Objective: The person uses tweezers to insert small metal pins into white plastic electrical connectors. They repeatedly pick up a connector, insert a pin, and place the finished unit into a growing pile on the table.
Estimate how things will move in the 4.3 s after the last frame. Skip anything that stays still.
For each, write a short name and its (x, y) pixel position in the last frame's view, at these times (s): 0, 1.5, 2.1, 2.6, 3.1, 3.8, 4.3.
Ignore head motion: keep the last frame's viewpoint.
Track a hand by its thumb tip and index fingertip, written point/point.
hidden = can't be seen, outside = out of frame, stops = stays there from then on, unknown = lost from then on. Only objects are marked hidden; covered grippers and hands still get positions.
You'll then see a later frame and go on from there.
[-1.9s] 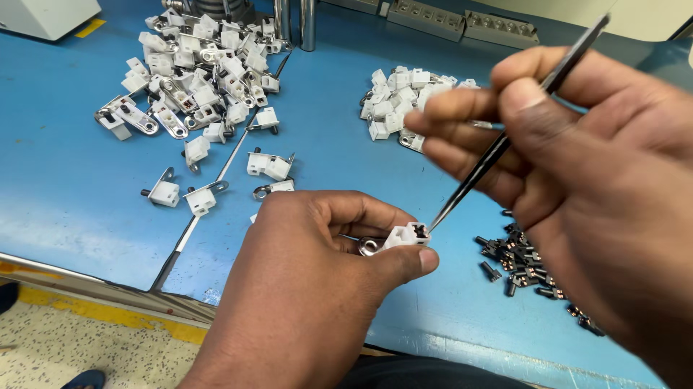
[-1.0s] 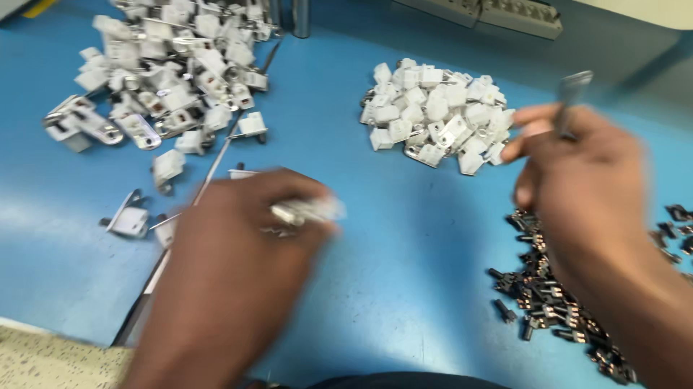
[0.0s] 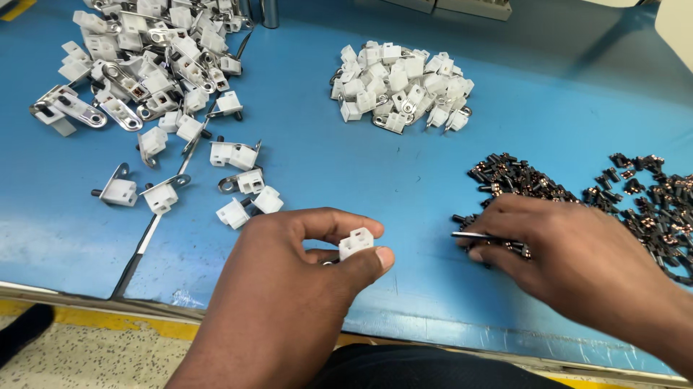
metal tweezers: (489, 239) (434, 173) (515, 106) (491, 121) (504, 83) (513, 82) (483, 118)
white connector with metal tab: (355, 244) (369, 247) (390, 242) (409, 256) (399, 211) (409, 213) (397, 213)
small black and copper pin: hidden (398, 235) (412, 235) (428, 251) (420, 205) (426, 208) (413, 209)
left hand: (379, 265)/(368, 256) (398, 280)/(372, 252) (436, 260)/(406, 246) (456, 268)/(417, 246) (438, 226)/(407, 213) (443, 230)/(419, 218) (430, 225)/(413, 211)
right hand: (475, 263)/(472, 239) (412, 230)/(414, 211) (526, 66)/(496, 61) (473, 122)/(461, 106) (498, 67)/(482, 56) (493, 58)/(480, 42) (444, 142)/(445, 139)

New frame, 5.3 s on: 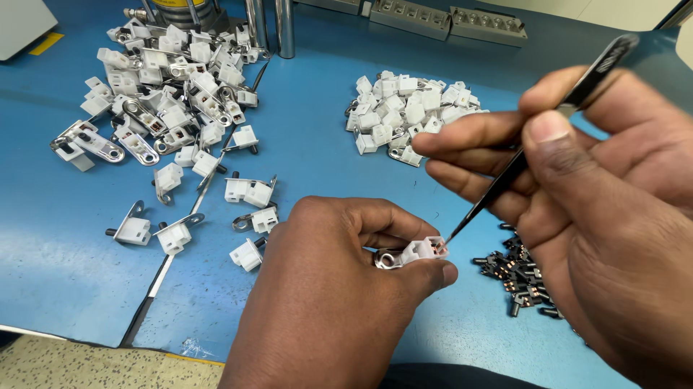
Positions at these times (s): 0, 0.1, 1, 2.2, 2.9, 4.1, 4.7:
metal tweezers: (538, 138) (610, 91) (520, 139) (479, 190) (527, 247) (536, 161) (499, 153)
white connector with metal tab: (417, 253) (417, 253) (415, 249) (321, 192) stops
white connector with metal tab: hidden hidden hidden (422, 221) (432, 291) (428, 277) (349, 231)
small black and copper pin: hidden hidden hidden hidden (486, 269) (452, 266) hidden
left hand: (446, 277)/(428, 256) (449, 274)/(429, 255) (462, 257)/(439, 241) (410, 238)/(390, 193) (462, 310)/(430, 294) (468, 306)/(435, 286) (384, 239)/(367, 222)
right hand: (553, 109)/(531, 100) (501, 126)/(488, 111) (542, 110)/(527, 100) (446, 240)/(453, 225) (509, 281)/(517, 271) (580, 117)/(550, 112) (498, 125)/(487, 118)

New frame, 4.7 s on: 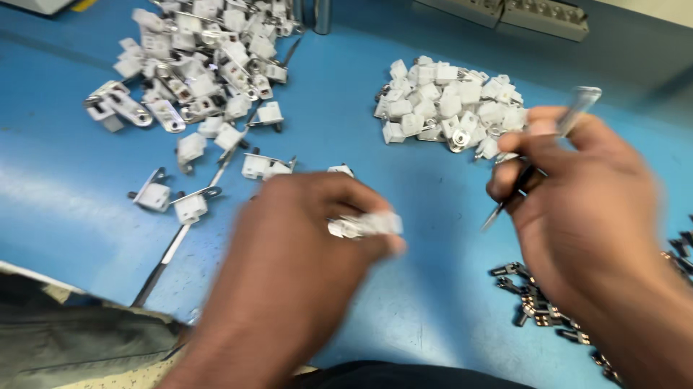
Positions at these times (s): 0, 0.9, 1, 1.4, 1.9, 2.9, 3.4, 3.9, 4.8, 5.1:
metal tweezers: (540, 158) (566, 264) (544, 272) (520, 272) (559, 195) (621, 159) (540, 93) (436, 136) (578, 228) (516, 297)
white connector with metal tab: (366, 225) (260, 169) stops
white connector with metal tab: hidden (435, 301) (450, 312) (455, 313) (447, 290) (467, 291) (364, 204) (308, 203) (223, 201) (223, 201)
white connector with metal tab: hidden hidden hidden hidden hidden hidden hidden (394, 146) (444, 290) (432, 305)
small black and copper pin: hidden hidden hidden hidden (461, 233) (465, 259) hidden hidden hidden hidden
small black and copper pin: hidden hidden hidden hidden hidden hidden hidden hidden (483, 235) (465, 307)
left hand: (401, 237)/(386, 217) (443, 314)/(419, 299) (451, 330)/(428, 309) (455, 335)/(448, 296) (467, 293)/(437, 294) (482, 298)/(466, 279) (379, 219)/(368, 204) (332, 162)/(313, 127) (466, 308)/(442, 289) (457, 321)/(429, 286)
right hand: (544, 127)/(532, 118) (532, 296)/(538, 283) (501, 294)/(509, 268) (499, 296)/(502, 272) (482, 232)/(488, 225) (636, 114)/(610, 105) (513, 117)/(495, 103) (405, 156)/(417, 152) (514, 258)/(514, 239) (473, 340)/(471, 299)

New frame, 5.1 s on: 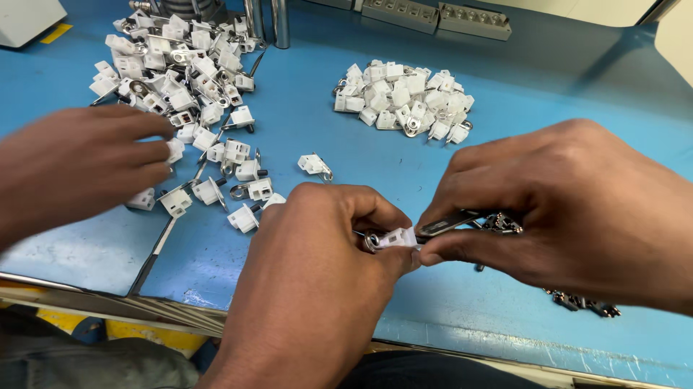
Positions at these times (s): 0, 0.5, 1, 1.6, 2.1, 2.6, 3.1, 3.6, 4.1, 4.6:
metal tweezers: (455, 221) (463, 189) (541, 118) (485, 113) (433, 97) (433, 108) (462, 147) (475, 191) (432, 137) (380, 192)
white connector with metal tab: (393, 240) (380, 248) (408, 230) (362, 222) (269, 178) (190, 141) stops
white connector with metal tab: hidden hidden hidden hidden hidden (412, 134) (406, 174) (393, 225) (344, 193) (306, 196)
small black and copper pin: (419, 238) (423, 231) (426, 225) hidden hidden hidden hidden hidden hidden hidden
left hand: (417, 256)/(395, 239) (417, 255)/(408, 253) (432, 251)/(413, 234) (383, 232)/(373, 216) (268, 166)/(256, 116) (407, 195)/(406, 180) (426, 201)/(399, 179) (416, 229)/(393, 226) (376, 206)/(337, 221) (346, 199)/(322, 203)
right hand: (427, 260)/(424, 232) (413, 238)/(437, 231) (563, 57)/(526, 68) (494, 82)/(482, 89) (414, 127)/(433, 111) (414, 141)/(432, 128) (423, 176)/(435, 180) (469, 221)/(473, 214) (366, 159)/(374, 157) (339, 204)/(356, 189)

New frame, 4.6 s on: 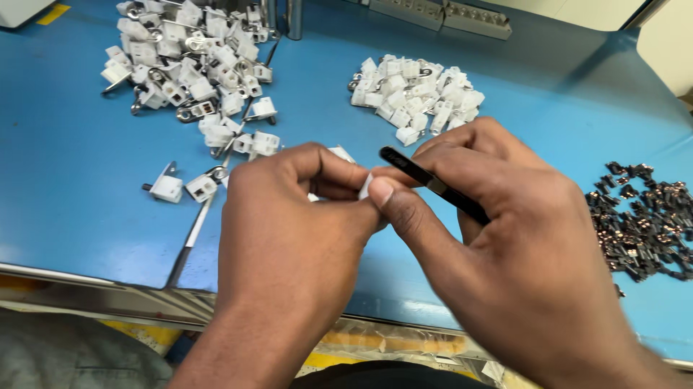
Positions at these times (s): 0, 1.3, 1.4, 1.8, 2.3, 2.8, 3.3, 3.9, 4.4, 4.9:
metal tweezers: (435, 185) (431, 124) (431, 130) (558, 228) (521, 228) (521, 235) (510, 224) (556, 213) (589, 112) (514, 86)
white connector with metal tab: (366, 188) hidden hidden (292, 190) stops
white connector with metal tab: (408, 134) (409, 137) (408, 144) (417, 246) (435, 241) (447, 243) (465, 255) (465, 228) (486, 209) (473, 206)
small black and copper pin: hidden hidden hidden hidden hidden (482, 245) (471, 244) (468, 216) (482, 201) (470, 199)
left hand: (395, 191)/(368, 196) (332, 154)/(308, 129) (386, 165)/(357, 154) (412, 223)/(410, 250) (451, 242)/(432, 252) (456, 250)/(440, 255) (472, 270)/(456, 267) (487, 237)/(473, 248) (489, 222)/(480, 218) (469, 211)/(476, 222)
right hand: (398, 196)/(406, 182) (424, 147)/(422, 139) (422, 152)/(425, 143) (495, 238)/(496, 231) (495, 247)/(509, 240) (485, 253)/(499, 242) (484, 250)/(484, 249) (496, 235)/(496, 224) (631, 73)/(606, 75) (490, 108)/(479, 103)

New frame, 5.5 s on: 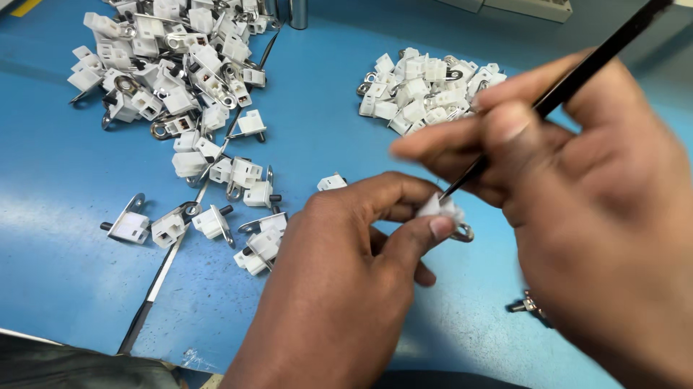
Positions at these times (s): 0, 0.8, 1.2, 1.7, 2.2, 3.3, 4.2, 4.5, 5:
metal tweezers: (550, 102) (483, 169) (420, 172) (560, 282) (589, 256) (632, 201) (446, 205) (585, 302) (626, 263)
white connector with metal tab: (444, 214) (230, 207) (230, 207) (230, 207) (230, 207) (230, 207) hidden hidden hidden
white connector with metal tab: hidden (409, 187) (408, 188) (434, 343) (446, 328) (445, 310) (220, 197) stops
white connector with metal tab: hidden (403, 145) (403, 145) (403, 145) (403, 145) (403, 145) (391, 231) (428, 334) (481, 364)
small black and copper pin: hidden hidden (519, 307) (518, 302) (509, 281) (472, 295) hidden hidden hidden
left hand: (442, 217)/(448, 212) (417, 219)/(379, 195) (405, 255)/(374, 214) (431, 355)/(429, 325) (464, 341)/(444, 312) (470, 316)/(450, 294) (406, 240)/(388, 216) (501, 321)/(455, 322) (502, 370)/(487, 347)
right hand: (516, 124)/(500, 116) (453, 188)/(455, 184) (403, 197)/(417, 160) (506, 300)/(512, 278) (534, 302)/(539, 288) (608, 186)/(592, 154) (435, 247)/(438, 254) (525, 310)/(540, 301) (536, 298)/(532, 266)

